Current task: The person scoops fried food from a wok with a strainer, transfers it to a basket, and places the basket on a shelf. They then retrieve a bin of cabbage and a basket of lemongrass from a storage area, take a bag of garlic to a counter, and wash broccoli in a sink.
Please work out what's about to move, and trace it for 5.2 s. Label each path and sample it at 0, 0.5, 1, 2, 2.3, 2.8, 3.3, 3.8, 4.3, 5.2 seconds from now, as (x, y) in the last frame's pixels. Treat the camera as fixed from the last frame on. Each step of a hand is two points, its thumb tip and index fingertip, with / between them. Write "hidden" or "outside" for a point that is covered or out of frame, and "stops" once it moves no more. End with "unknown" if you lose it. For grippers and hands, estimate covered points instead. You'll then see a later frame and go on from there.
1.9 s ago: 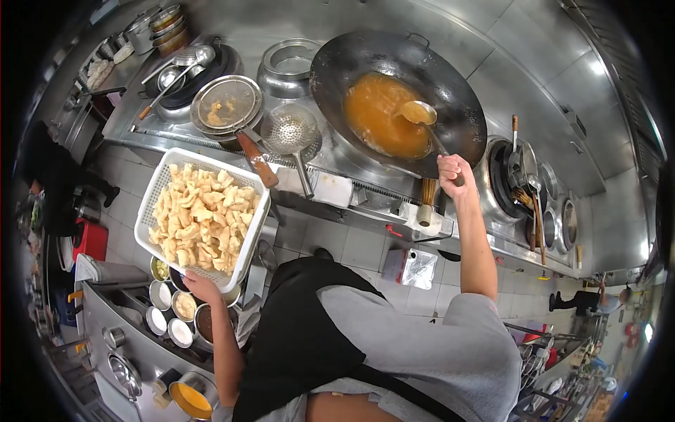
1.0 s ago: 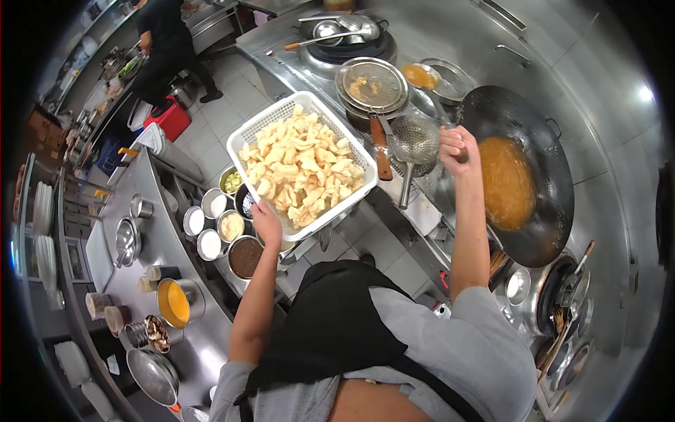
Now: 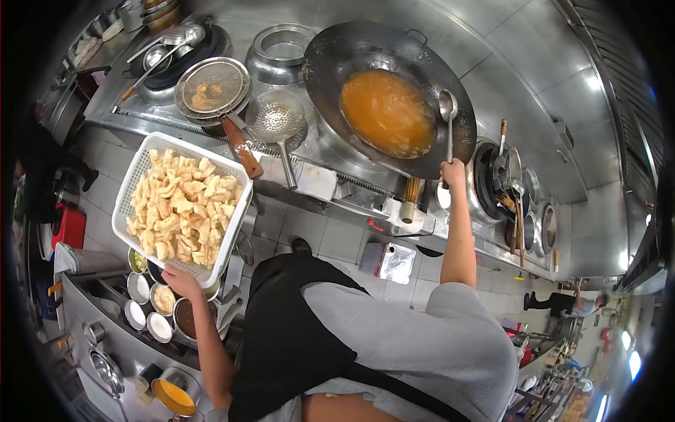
long-handled metal ladle: (449, 133) (415, 132) (348, 74) (328, 65) (436, 115) (429, 149) (412, 105) (279, 70) (283, 131) (310, 175)
left hand: (166, 265)/(173, 269) (166, 264)/(173, 269) (165, 265)/(171, 269) (165, 267)/(172, 270) (167, 265)/(172, 268) (161, 264)/(165, 266) (175, 271)/(165, 267) (165, 266)/(174, 268) (181, 278)/(189, 283) (368, 273)/(364, 273)
right hand: (442, 163)/(443, 165) (433, 159)/(429, 157) (388, 113)/(375, 110) (346, 131)/(345, 125) (432, 159)/(432, 158) (430, 173)/(436, 180) (428, 141)/(429, 143) (304, 85)/(307, 87) (304, 194)/(307, 181) (384, 313)/(387, 309)

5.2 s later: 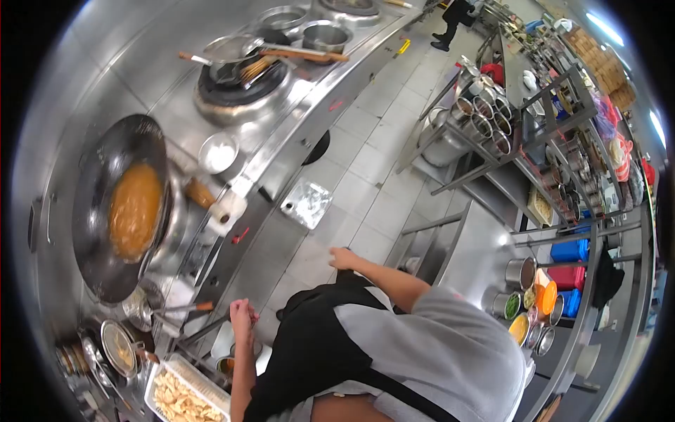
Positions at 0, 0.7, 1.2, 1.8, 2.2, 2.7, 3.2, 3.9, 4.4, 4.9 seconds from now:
left hand: (244, 301)/(244, 303) (343, 150)/(339, 152) (363, 55)/(361, 58) (352, 42)/(352, 46) (354, 53)/(354, 58) (358, 62)/(359, 67) (375, 148)/(375, 151) (404, 230)/(403, 231) (380, 318)/(378, 315) (255, 380)/(256, 376)
right hand: (327, 264)/(328, 254) (397, 168)/(400, 167) (412, 112)/(412, 114) (391, 58)/(394, 58) (388, 56)/(389, 57) (390, 64)/(392, 64) (381, 98)/(379, 101) (328, 165)/(331, 162) (282, 252)/(281, 249) (185, 309)/(188, 309)

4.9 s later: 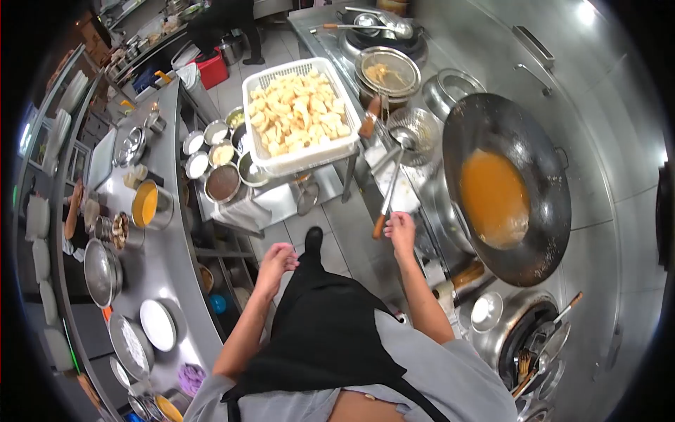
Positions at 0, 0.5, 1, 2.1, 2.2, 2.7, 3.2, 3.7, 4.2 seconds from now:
white plastic basket of fried food: (301, 112) (301, 112) (292, 114) (302, 121) (302, 117) (242, 91) (59, 91) hidden hidden
left hand: (288, 248)/(290, 249) (287, 147)/(289, 151) (247, 135)/(257, 142) (255, 130)/(261, 134) (252, 127)/(259, 131) (177, 115)/(190, 113) unknown
right hand: (393, 214)/(391, 215) (381, 117)/(385, 115) (373, 86)/(371, 101) (328, 113)/(323, 121) (322, 113)/(317, 122) (267, 60)/(259, 70) (98, 26)/(90, 39) unknown

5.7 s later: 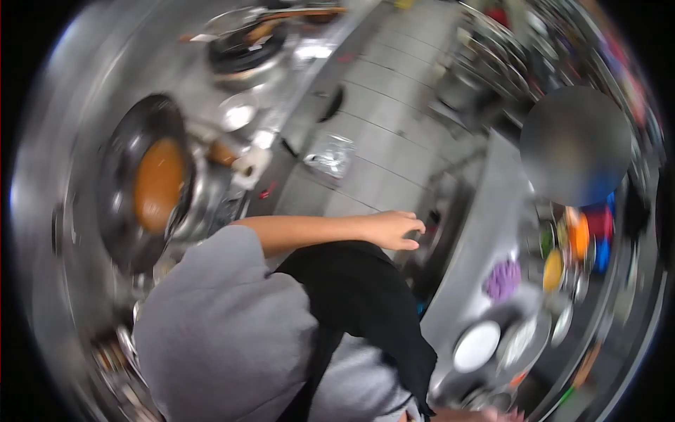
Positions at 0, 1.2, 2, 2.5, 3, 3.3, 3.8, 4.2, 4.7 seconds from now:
left hand: (409, 233)/(413, 219) (480, 27)/(478, 28) (563, 85)/(562, 87) (603, 138)/(601, 139) (631, 188)/(630, 191) (631, 230)/(630, 234) (622, 277)/(620, 278) (607, 328)/(604, 331) (588, 383)/(584, 384)
right hand: (538, 378)/(546, 366) (496, 102)/(497, 105) (537, 165)/(535, 167) (563, 190)/(561, 190) (614, 198)/(614, 199) (616, 224)/(615, 227) (611, 287)/(610, 290) (593, 327)/(591, 329) (552, 363)/(551, 362)

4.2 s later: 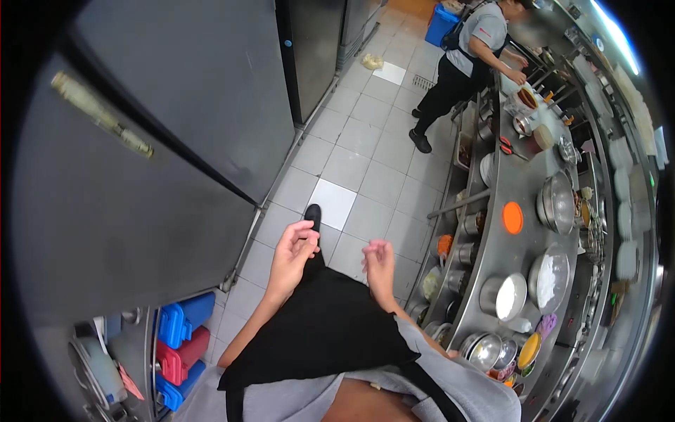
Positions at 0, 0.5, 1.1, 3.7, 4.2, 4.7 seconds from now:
left hand: (311, 239)/(310, 226) (336, 44)/(343, 47) outside outside outside outside
right hand: (364, 248)/(367, 242) (409, 167)/(408, 169) (410, 82)/(412, 87) outside outside outside

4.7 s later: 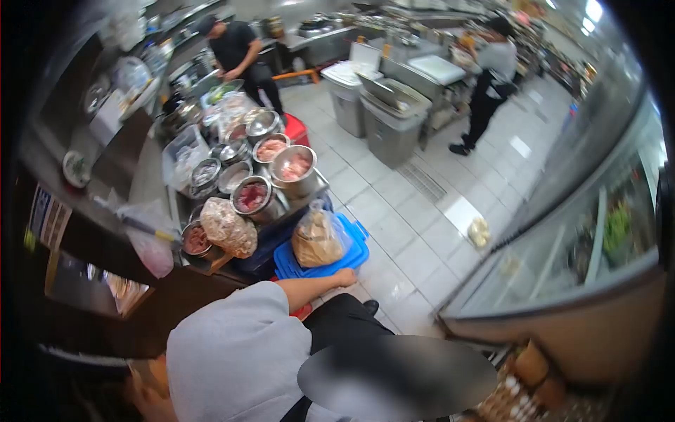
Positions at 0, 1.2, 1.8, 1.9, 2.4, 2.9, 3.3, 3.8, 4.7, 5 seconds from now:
gray bin of napa cabbage: hidden (452, 373) (422, 358) (419, 357) (374, 319) (394, 333) (426, 355) (427, 372) stops
red plastic basket of lemongrass: (402, 421) (402, 421) (402, 421) (402, 421) (402, 421) (402, 421) (402, 421) (402, 421) (380, 403) (376, 408)
gray bin with stalk scraps: (392, 413) (392, 413) (392, 413) (392, 413) (392, 413) (392, 413) (392, 413) (389, 412) (369, 397) (369, 397)
left hand: (355, 278)/(351, 282) (337, 346)/(336, 348) (404, 334)/(400, 330) (402, 334)/(400, 331) (340, 299)/(337, 299) (369, 302)/(365, 305) (410, 330)/(406, 332) (424, 359)/(420, 348) (357, 391)/(355, 385) (354, 404)/(359, 399)
right hand: (413, 372)/(411, 374) (435, 379)/(437, 380) (399, 354)/(402, 358) (403, 370)/(401, 376) (371, 352)/(375, 354) (383, 362)/(387, 364) (399, 395)/(402, 401) (385, 408)/(385, 413) (339, 420)/(343, 420) outside

